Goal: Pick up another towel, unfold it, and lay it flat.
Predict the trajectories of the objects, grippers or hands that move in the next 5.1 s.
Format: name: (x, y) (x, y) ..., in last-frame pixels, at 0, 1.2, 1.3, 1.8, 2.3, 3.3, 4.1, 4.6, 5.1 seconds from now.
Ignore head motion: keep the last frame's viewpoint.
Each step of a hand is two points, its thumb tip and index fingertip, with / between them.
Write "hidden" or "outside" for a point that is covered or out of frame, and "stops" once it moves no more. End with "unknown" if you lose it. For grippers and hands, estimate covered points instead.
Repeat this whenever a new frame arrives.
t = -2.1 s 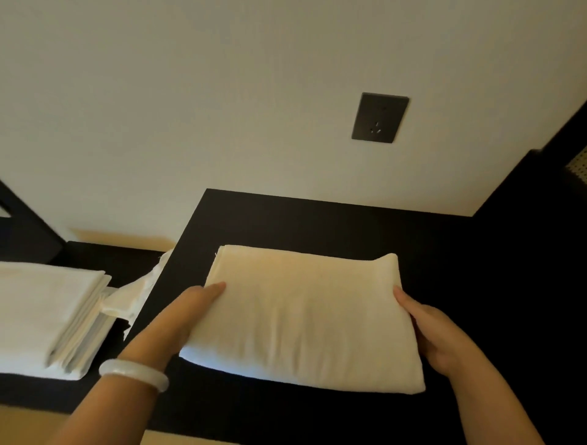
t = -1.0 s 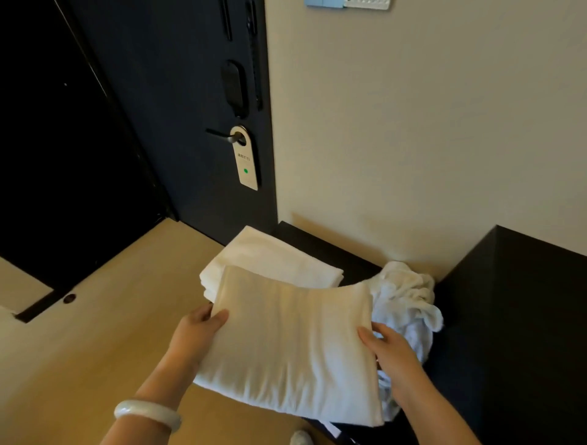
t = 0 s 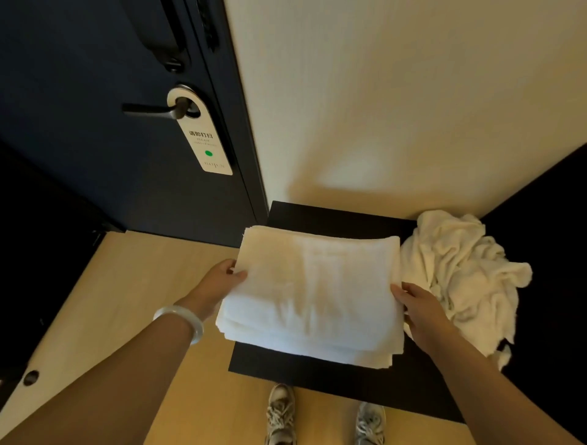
thick folded white towel: (316, 292) (426, 277) stops
thin white towel with frayed edges: (477, 289) (477, 289) (477, 289) (463, 304) (552, 264) outside outside outside outside
crumpled white towel: (440, 246) (440, 246) (440, 246) (429, 247) (470, 227) (442, 255) stops
left hand: (247, 270)/(248, 269) (386, 304)/(382, 270) (434, 302)/(430, 268) (477, 291)/(445, 258) (542, 178)/(545, 171) outside outside outside outside
right hand: (394, 286)/(392, 286) (448, 301)/(477, 281) (478, 300)/(513, 278) (465, 272)/(483, 259) (583, 223)/outside outside outside outside outside

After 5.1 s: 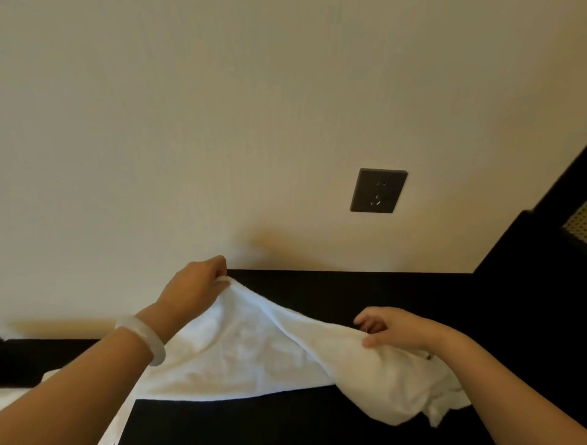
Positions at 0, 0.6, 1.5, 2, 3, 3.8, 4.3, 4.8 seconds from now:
thin white towel with frayed edges: (293, 353) (312, 338) (322, 344) (314, 340) (314, 321) (308, 317) (319, 319) (345, 320)
left hand: (228, 275)/(218, 280) (213, 261)/(210, 260) (197, 384)/(212, 378) (214, 354)/(199, 343) (298, 347)/(320, 309) (301, 318)/(310, 316) (282, 309)/(295, 309) (217, 279)/(218, 277)
right hand: (359, 345)/(352, 326) (426, 289)/(430, 296) (432, 376)/(416, 369) (392, 340)/(389, 340) (329, 314)/(320, 311) (304, 321)/(311, 292) (342, 268)/(344, 257) (434, 224)/(437, 219)

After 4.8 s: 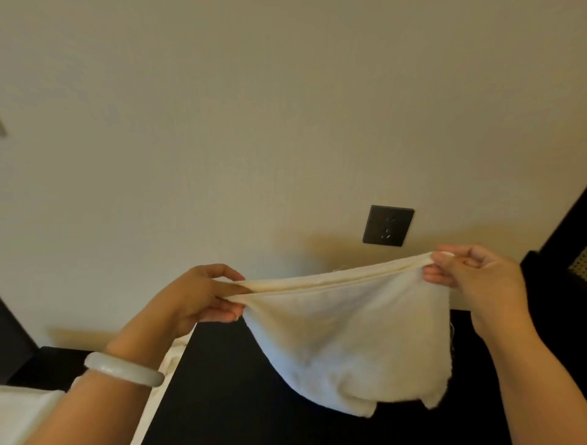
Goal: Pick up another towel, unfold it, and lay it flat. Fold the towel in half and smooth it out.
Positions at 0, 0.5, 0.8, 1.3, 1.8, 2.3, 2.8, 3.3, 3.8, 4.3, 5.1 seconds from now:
thin white towel with frayed edges: (353, 335) (359, 257) (356, 288) (360, 255) (326, 387) (326, 395) (327, 394) (328, 396) (325, 414) (321, 410) (318, 399)
left hand: (245, 291)/(245, 291) (233, 162)/(237, 168) (227, 187)/(229, 189) (217, 204)/(223, 200) outside outside outside (270, 420)/(275, 396) (279, 393)/(274, 372) (272, 400)/(273, 384) (250, 340)/(263, 330)
right hand: (433, 255)/(436, 251) (547, 225)/(508, 217) (488, 227)/(481, 232) (500, 257)/(491, 249) outside outside outside (340, 413)/(334, 395) (332, 403)/(334, 360) (352, 372)/(346, 372) (376, 354)/(380, 349)

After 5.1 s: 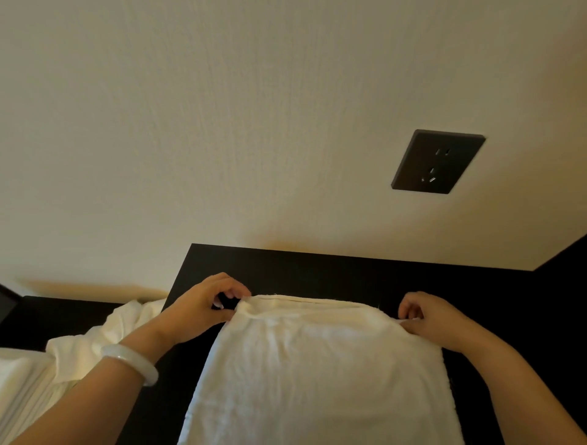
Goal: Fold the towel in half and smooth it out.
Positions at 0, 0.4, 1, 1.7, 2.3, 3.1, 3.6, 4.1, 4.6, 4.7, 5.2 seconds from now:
thin white towel with frayed edges: (321, 381) (329, 378) (319, 378) (318, 381) (318, 381) (317, 387) (322, 406) (318, 409) (313, 409) stops
left hand: (237, 313)/(252, 302) (235, 287)/(245, 300) (236, 288)/(230, 293) (238, 285)/(234, 289) (239, 287)/(232, 292) (234, 293)/(225, 276) (220, 354)/(209, 352) (209, 351)/(207, 360) (204, 350)/(191, 346) stops
right hand: (394, 326)/(400, 321) (414, 307)/(413, 306) (411, 313)/(406, 307) (405, 311)/(403, 308) (405, 318)/(407, 309) (436, 331)/(431, 326) (423, 361)/(427, 373) (432, 358)/(427, 369) (422, 376)/(413, 357) (427, 383)/(406, 359) (432, 374)/(440, 383)

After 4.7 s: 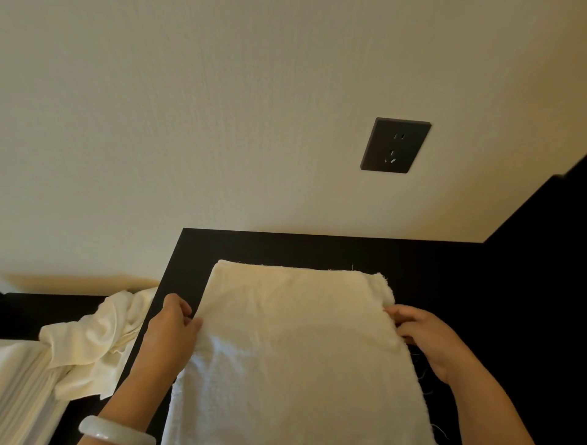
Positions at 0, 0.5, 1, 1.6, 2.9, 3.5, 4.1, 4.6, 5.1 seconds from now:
thin white towel with frayed edges: (298, 358) (299, 359) (305, 355) (305, 352) (301, 353) (301, 353) (301, 353) (304, 362) (299, 382)
left hand: (198, 317)/(188, 312) (197, 316)/(192, 312) (247, 314)/(237, 281) (259, 309)/(252, 275) (235, 276)/(221, 253) (281, 327)/(270, 306) (277, 417)/(278, 372) outside outside
right hand: (394, 331)/(377, 313) (399, 327)/(406, 333) (366, 309)/(384, 282) (367, 289)/(364, 289) (372, 276)/(388, 255) (331, 319)/(350, 288) (301, 411)/(311, 366) outside outside

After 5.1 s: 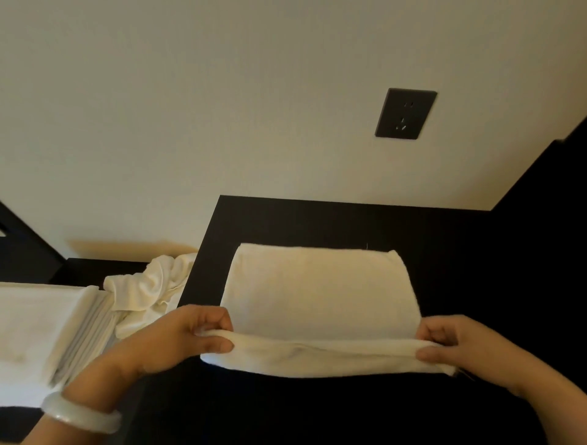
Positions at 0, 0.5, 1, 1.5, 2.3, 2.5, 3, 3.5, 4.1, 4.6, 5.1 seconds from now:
thin white towel with frayed edges: (321, 312) (320, 303) (321, 295) (317, 290) stops
left hand: (233, 341)/(235, 341) (240, 261)/(239, 270) (244, 243)/(240, 251) (312, 267)/(313, 252) (313, 289)/(311, 271) (269, 284)/(265, 259) (309, 287)/(303, 272) (257, 267)/(244, 246) (259, 261)/(251, 238) (315, 290)/(308, 271) (239, 299)/(230, 266)
right hand: (412, 355)/(413, 355) (390, 277)/(393, 280) (396, 253)/(401, 264) (325, 270)/(331, 241) (320, 290)/(324, 269) (379, 287)/(388, 258) (333, 279)/(333, 248) (357, 268)/(374, 239) (368, 259)/(381, 237) (312, 290)/(320, 266) (380, 293)/(394, 265)

